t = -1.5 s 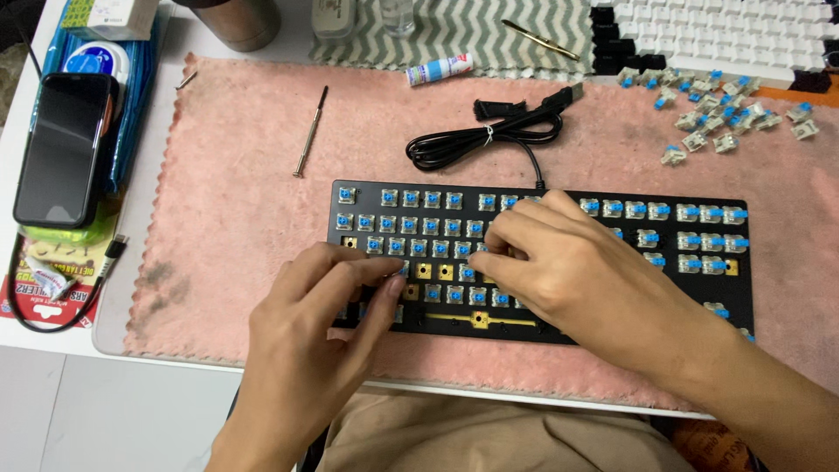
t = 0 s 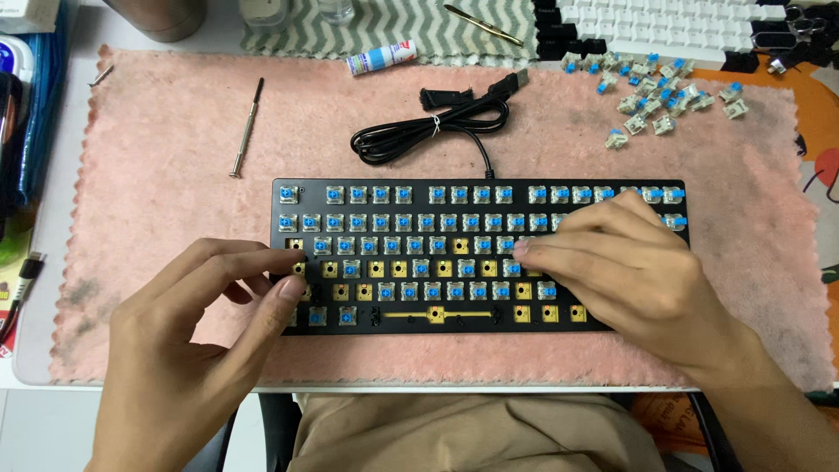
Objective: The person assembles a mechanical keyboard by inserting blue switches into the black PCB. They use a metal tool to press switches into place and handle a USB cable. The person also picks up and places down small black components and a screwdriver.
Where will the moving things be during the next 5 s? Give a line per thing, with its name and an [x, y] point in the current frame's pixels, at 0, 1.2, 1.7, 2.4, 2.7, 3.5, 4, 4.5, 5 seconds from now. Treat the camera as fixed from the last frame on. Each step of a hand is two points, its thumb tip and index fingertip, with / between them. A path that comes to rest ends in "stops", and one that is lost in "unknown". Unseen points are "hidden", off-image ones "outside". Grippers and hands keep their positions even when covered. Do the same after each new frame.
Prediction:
small metal precision screwdriver: [248, 128] [248, 128] [248, 128] [248, 128] [259, 108] [403, 132] [520, 145] [511, 158] [510, 162]
left hand: [294, 285]/[302, 263] [251, 284]/[265, 258] [246, 277]/[264, 257] [212, 165]/[214, 154] [245, 126]/[259, 109] [385, 165]/[374, 149] [347, 134]/[363, 147] [344, 155]/[366, 156] [344, 149]/[368, 153]
right hand: [540, 265]/[525, 250] [545, 258]/[525, 249] [547, 262]/[520, 247] [543, 281]/[559, 261] [533, 281]/[562, 263] [410, 140]/[382, 120] [524, 147]/[525, 137] [512, 155]/[516, 147] [512, 164]/[519, 152]

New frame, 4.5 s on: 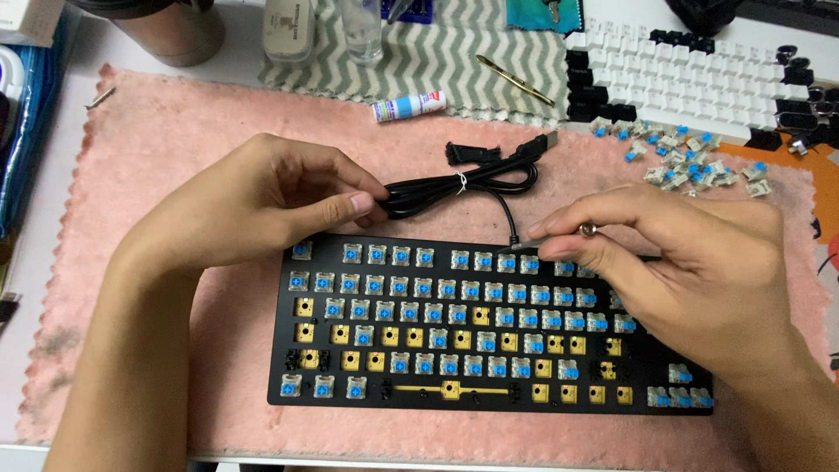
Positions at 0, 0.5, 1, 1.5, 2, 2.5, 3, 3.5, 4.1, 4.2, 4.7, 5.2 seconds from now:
small metal precision screwdriver: [548, 240] [549, 245] [557, 248] hidden hidden hidden hidden [610, 228] [652, 258] [649, 255] [636, 245] [669, 245]
left hand: [365, 211]/[386, 210] [366, 205]/[389, 207] [364, 204]/[388, 210] [365, 206]/[386, 210] [377, 239]/[392, 230] [393, 244]/[410, 238] [393, 240]/[406, 227] [392, 237]/[403, 225] [388, 238]/[405, 225] [386, 238]/[404, 225] [383, 236]/[401, 223] [380, 240]/[397, 226]
right hand: [550, 237]/[554, 229] [550, 247]/[558, 236] [517, 260]/[571, 256] [544, 237]/[563, 262] [531, 268]/[559, 266] [503, 268]/[561, 246] [492, 245]/[548, 256] [578, 234]/[601, 234] [630, 263]/[633, 258] [627, 262]/[630, 258] [592, 241]/[699, 276] [597, 251]/[661, 253]

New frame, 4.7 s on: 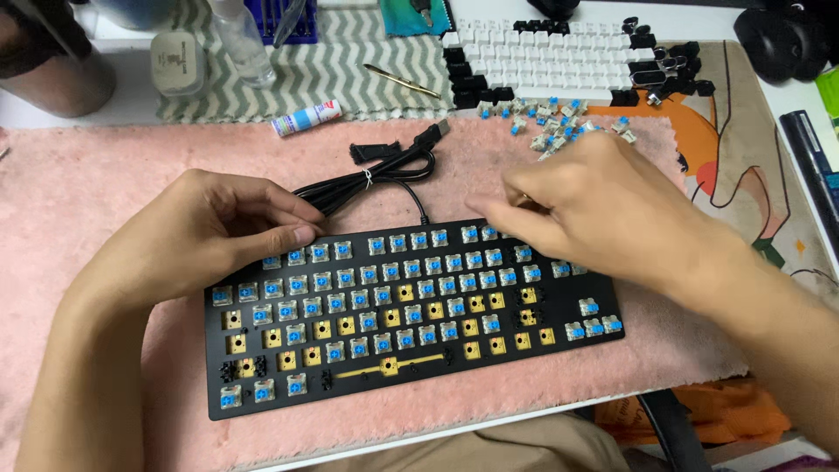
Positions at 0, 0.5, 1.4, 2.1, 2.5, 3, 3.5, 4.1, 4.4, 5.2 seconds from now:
small metal precision screwdriver: [522, 201] [547, 194] [595, 183] [633, 193] [621, 197] [599, 200] hidden hidden hidden hidden
left hand: [305, 240]/[323, 226] [302, 243]/[318, 229] [303, 243]/[321, 230] [292, 238]/[308, 223] stops
right hand: [486, 205]/[573, 215] [496, 214]/[544, 203] [586, 199]/[571, 187] [613, 206]/[624, 202] [606, 208]/[631, 203] [600, 219]/[617, 201] [602, 205]/[632, 200] [601, 252]/[629, 247] [596, 251]/[631, 252] [593, 251]/[632, 249]

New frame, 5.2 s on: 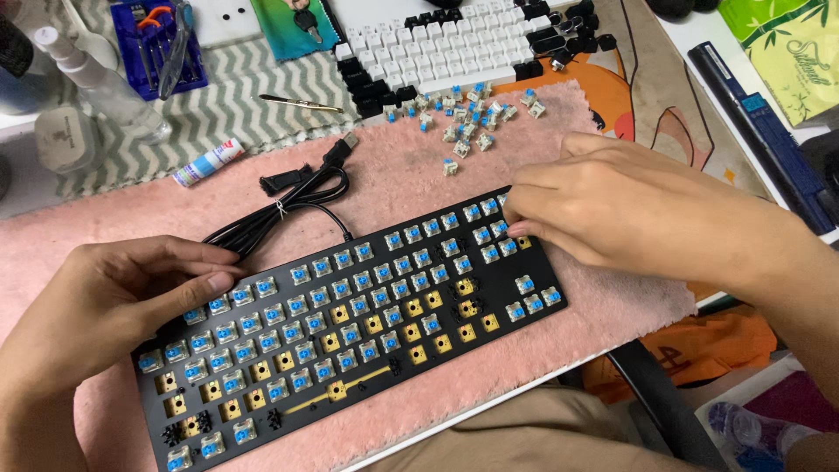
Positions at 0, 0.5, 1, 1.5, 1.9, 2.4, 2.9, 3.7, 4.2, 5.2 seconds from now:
small metal precision screwdriver: hidden hidden hidden [514, 221] [502, 210] [424, 285] [416, 290] hidden hidden [529, 185]
right hand: [516, 232]/[551, 222] [556, 217]/[547, 230] [553, 222]/[542, 228] [525, 231]/[504, 217] [502, 213]/[498, 179] [418, 293]/[417, 270] [410, 297]/[401, 279] [380, 302]/[437, 288] [425, 275]/[442, 294] [521, 207]/[502, 194]

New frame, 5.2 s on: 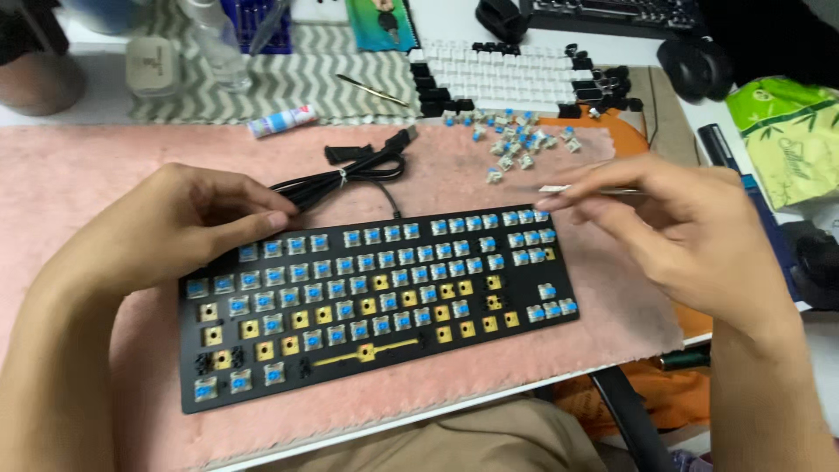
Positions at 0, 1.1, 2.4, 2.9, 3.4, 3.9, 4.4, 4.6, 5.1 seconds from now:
small metal precision screwdriver: [590, 191] [368, 272] hidden hidden hidden hidden hidden [341, 283] [187, 325]
left hand: [279, 226]/[295, 222] [281, 229]/[296, 225] [238, 177]/[246, 175] [247, 186]/[252, 185] [254, 189]/[259, 198] [255, 193]/[263, 199] stops
right hand: [579, 209]/[565, 195] [347, 289]/[349, 279] [398, 287]/[408, 302] [342, 304]/[403, 277] [341, 307]/[396, 286] [398, 287]/[404, 294] [367, 290]/[347, 285] [343, 307]/[332, 292] [188, 335]/[162, 333]

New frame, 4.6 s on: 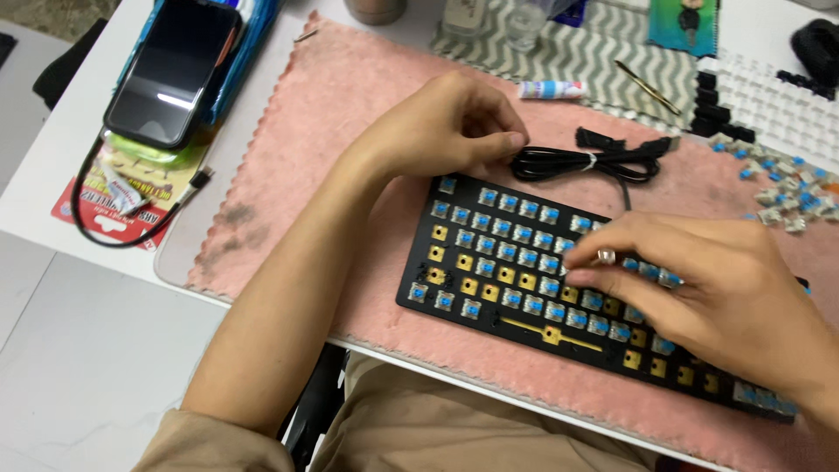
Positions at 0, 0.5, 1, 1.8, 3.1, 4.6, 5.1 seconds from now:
small metal precision screwdriver: [590, 261] [465, 235] [473, 229] [470, 232] hidden [469, 283] [455, 291]
left hand: [522, 147]/[522, 154] [519, 146]/[515, 154] [518, 145]/[516, 154] [515, 146]/[515, 153] [497, 150]/[509, 155] [509, 140]/[510, 147] [508, 141]/[509, 146]
right hand: [579, 283]/[577, 264] [459, 243]/[446, 232] [466, 235]/[453, 226] [465, 234]/[452, 230] [426, 242]/[484, 229] [466, 283]/[448, 260] [450, 302]/[438, 284]

